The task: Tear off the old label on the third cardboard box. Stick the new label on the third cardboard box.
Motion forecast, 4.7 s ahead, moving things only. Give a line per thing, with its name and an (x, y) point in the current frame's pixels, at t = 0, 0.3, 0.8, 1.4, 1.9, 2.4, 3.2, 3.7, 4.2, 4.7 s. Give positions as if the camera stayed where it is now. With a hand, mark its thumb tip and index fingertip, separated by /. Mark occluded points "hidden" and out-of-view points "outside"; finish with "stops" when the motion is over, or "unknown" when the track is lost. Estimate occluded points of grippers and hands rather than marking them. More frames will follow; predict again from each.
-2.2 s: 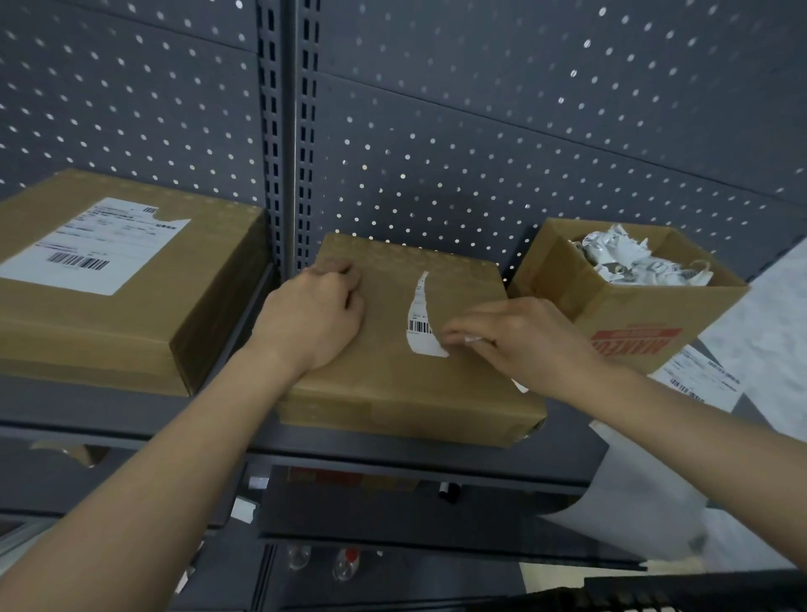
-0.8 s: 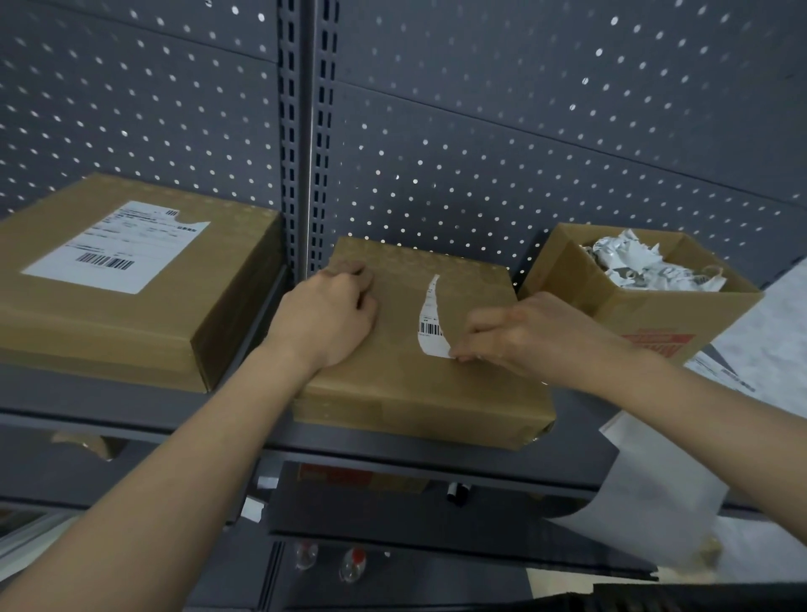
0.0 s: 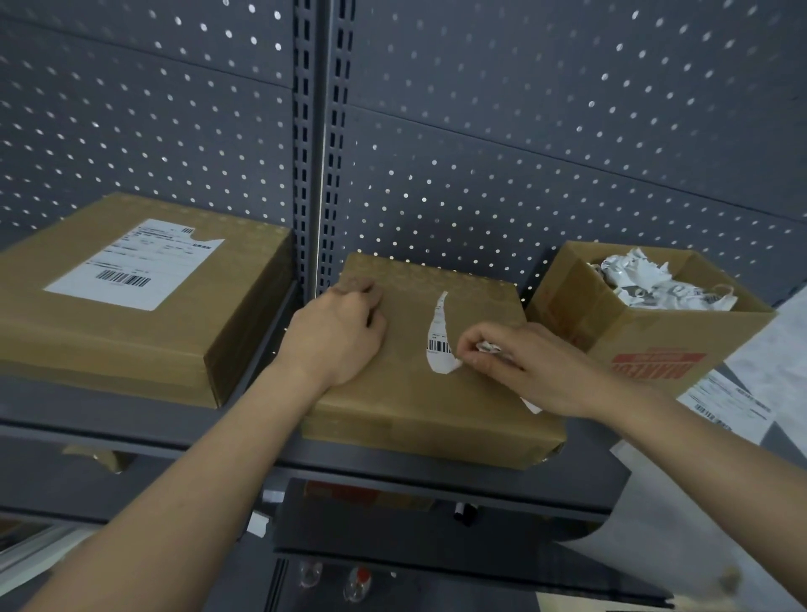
torn white label scrap: (440, 341) (439, 341) (443, 331) (450, 329) (442, 325) (464, 319) (482, 307) (487, 284) (504, 298) (696, 237)
left hand: (378, 309)/(377, 300) (378, 309)/(375, 300) (378, 309)/(375, 300) (377, 311)/(376, 298) (377, 308)/(377, 298) (375, 312)/(374, 301) (379, 309)/(378, 295) (384, 306)/(382, 288) (390, 306)/(390, 280) (567, 343)/(574, 349)
right hand: (464, 358)/(455, 355) (454, 367)/(450, 370) (456, 330)/(440, 323) (457, 322)/(441, 327) (440, 326)/(447, 342) (471, 293)/(441, 285) (481, 275)/(472, 267) (477, 240)/(469, 266) (504, 265)/(502, 230) (729, 218)/(747, 169)

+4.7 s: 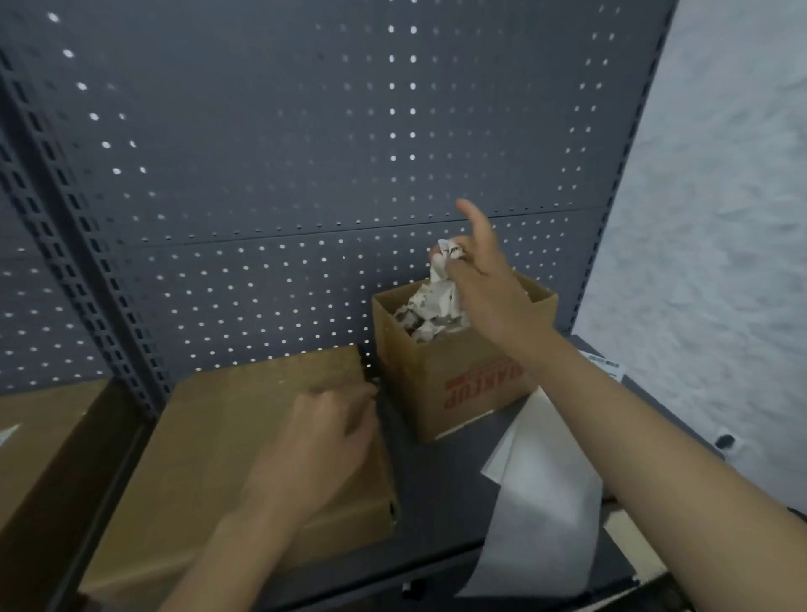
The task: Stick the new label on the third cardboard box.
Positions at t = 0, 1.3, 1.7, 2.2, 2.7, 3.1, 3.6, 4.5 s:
torn white label scrap: (444, 268) (469, 304) stops
new white shipping label: hidden hidden hidden (561, 446) (552, 444) (552, 500) (525, 533) (541, 547)
long strip of labels on backing paper: (549, 473) (549, 482) (547, 478) (540, 482) (536, 502) (545, 523) (519, 550) (535, 569)
left hand: (370, 402)/(383, 403) (545, 457)/(510, 454) (545, 458)/(513, 429) (529, 457)/(526, 441) (538, 480)/(552, 413) (529, 438)/(541, 442) (512, 445)/(521, 441) (526, 457)/(532, 451)
right hand: (448, 249)/(447, 205) (505, 300)/(466, 291) (488, 297)/(493, 306) (516, 281)/(502, 281) (556, 367)/(549, 374) (556, 412)/(548, 412) (530, 434)/(523, 429) (544, 430)/(534, 442)

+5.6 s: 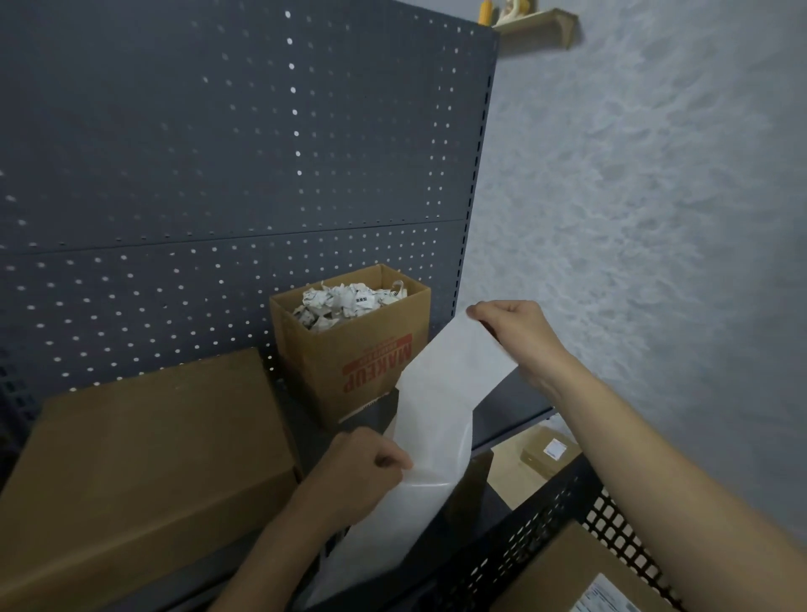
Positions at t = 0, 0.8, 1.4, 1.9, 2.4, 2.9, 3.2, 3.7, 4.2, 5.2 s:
new white shipping label: (456, 366) (474, 304) (405, 357) (345, 396) (235, 390) (127, 394) (123, 401) (144, 408) (153, 415) (158, 426)
long strip of labels on backing paper: (416, 480) (415, 474) (405, 437) stops
left hand: (398, 460)/(413, 466) (381, 504)/(358, 520) (340, 351)/(368, 378) (309, 390)/(327, 387) (185, 403)/(212, 393) (59, 414)/(95, 399) (65, 422)/(90, 408) (93, 429)/(91, 396) (121, 439)/(121, 389) (140, 461)/(121, 383)
right hand: (468, 309)/(473, 334) (488, 256)/(478, 266) (414, 301)/(407, 314) (337, 398)/(325, 402) (267, 353)/(263, 351) (180, 379)/(173, 378) (176, 382)/(169, 380) (189, 385)/(188, 383) (192, 410)/(202, 394) (200, 420)/(210, 385)

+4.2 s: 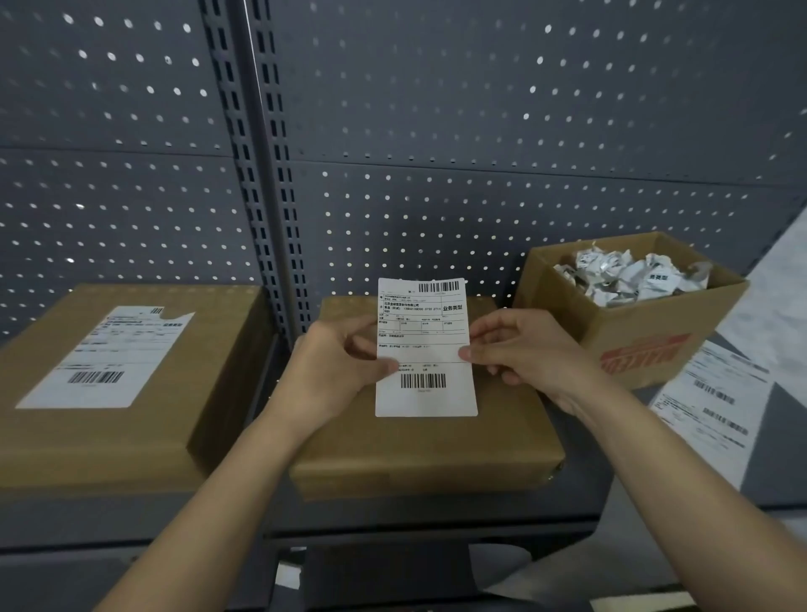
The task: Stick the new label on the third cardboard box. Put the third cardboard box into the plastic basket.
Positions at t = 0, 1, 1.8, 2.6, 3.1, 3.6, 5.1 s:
flat brown cardboard box: (425, 399) (425, 399) (425, 399) (425, 399) (425, 399) (425, 399) (396, 450)
new white shipping label: (425, 347) (425, 359) (426, 365) (417, 349) (414, 351) (413, 347) (391, 426)
left hand: (401, 362)/(404, 314) (411, 388)/(405, 308) (411, 362)/(410, 328) (414, 341)/(399, 300) (397, 328)/(391, 293) (402, 342)/(391, 304) (308, 391)/(320, 381)
right hand: (459, 354)/(464, 339) (456, 363)/(467, 330) (439, 365)/(431, 360) (429, 337)/(417, 303) (415, 328)/(408, 299) (416, 351)/(408, 322) (503, 425)/(494, 404)

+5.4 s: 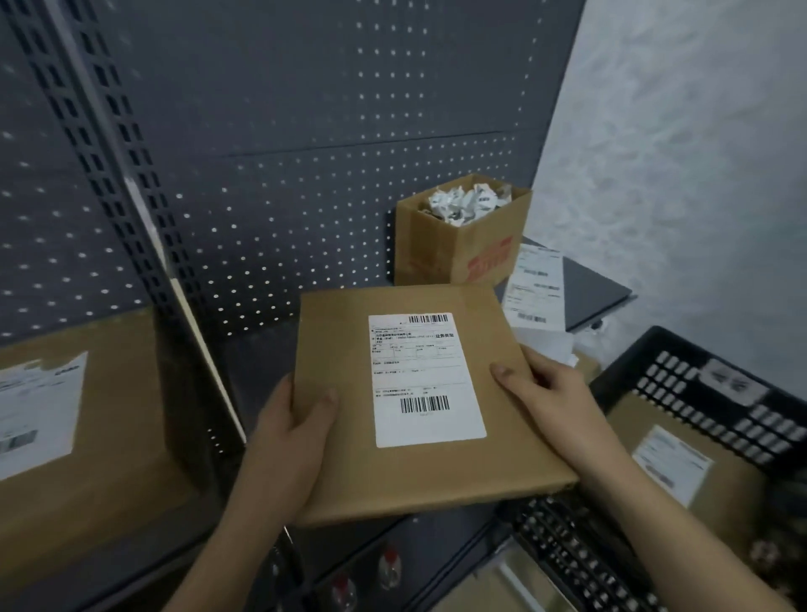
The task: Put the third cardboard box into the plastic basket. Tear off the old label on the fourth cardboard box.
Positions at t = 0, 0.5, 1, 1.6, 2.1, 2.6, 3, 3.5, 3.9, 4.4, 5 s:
flat brown cardboard box: (422, 401) (657, 435) (759, 474) (692, 454) (695, 462) (734, 444) (734, 444) hidden hidden hidden hidden
new white shipping label: (424, 377) (707, 419) (802, 459) (706, 440) (704, 454) (759, 420) (759, 420) hidden hidden hidden hidden
brown cardboard box with chipped label: (69, 442) (69, 442) (69, 442) (69, 442) (69, 442) (69, 442) (69, 442) (69, 442) (69, 442) (38, 458) (254, 369)
old shipping label with torn corner: (32, 414) (32, 414) (32, 414) (32, 414) (32, 414) (32, 414) (32, 414) (32, 414) (32, 414) (12, 426) (242, 344)
left hand: (328, 381)/(323, 364) (576, 394)/(582, 375) (697, 417)/(695, 403) (650, 408)/(647, 404) (646, 417)/(643, 412) (681, 371)/(680, 370) (585, 366)/(562, 368) (176, 449)/(182, 425) outside outside (158, 398)/(134, 382)
right hand: (499, 360)/(487, 347) (777, 442)/(782, 415) outside (767, 481)/(773, 490) (769, 493)/(805, 501) (745, 395)/(740, 379) (635, 363)/(614, 357) (349, 382)/(334, 366) (111, 413)/(101, 394) (108, 387)/(117, 361) (286, 316)/(294, 296)

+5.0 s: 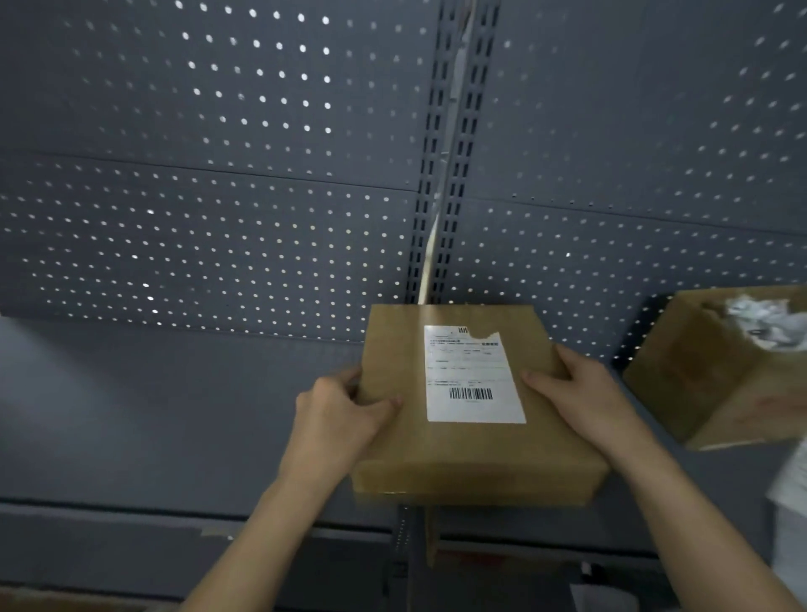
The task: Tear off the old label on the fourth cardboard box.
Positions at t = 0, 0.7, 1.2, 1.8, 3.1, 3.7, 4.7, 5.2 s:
brown cardboard box with chipped label: (469, 401) (532, 416) (527, 419) stops
old shipping label with torn corner: (470, 375) (535, 390) (527, 392) (528, 394) (528, 394) (532, 393) (537, 392) (529, 392)
left hand: (399, 390)/(385, 366) (460, 379)/(433, 352) (504, 356)/(491, 334) (504, 356)/(493, 334) (496, 355)/(493, 332) stops
right hand: (519, 366)/(527, 348) (599, 359)/(596, 364) (554, 354)/(543, 343) (560, 353)/(536, 334) (551, 353)/(544, 352) (549, 355)/(543, 323) (557, 354)/(546, 356) (552, 372)/(539, 366)

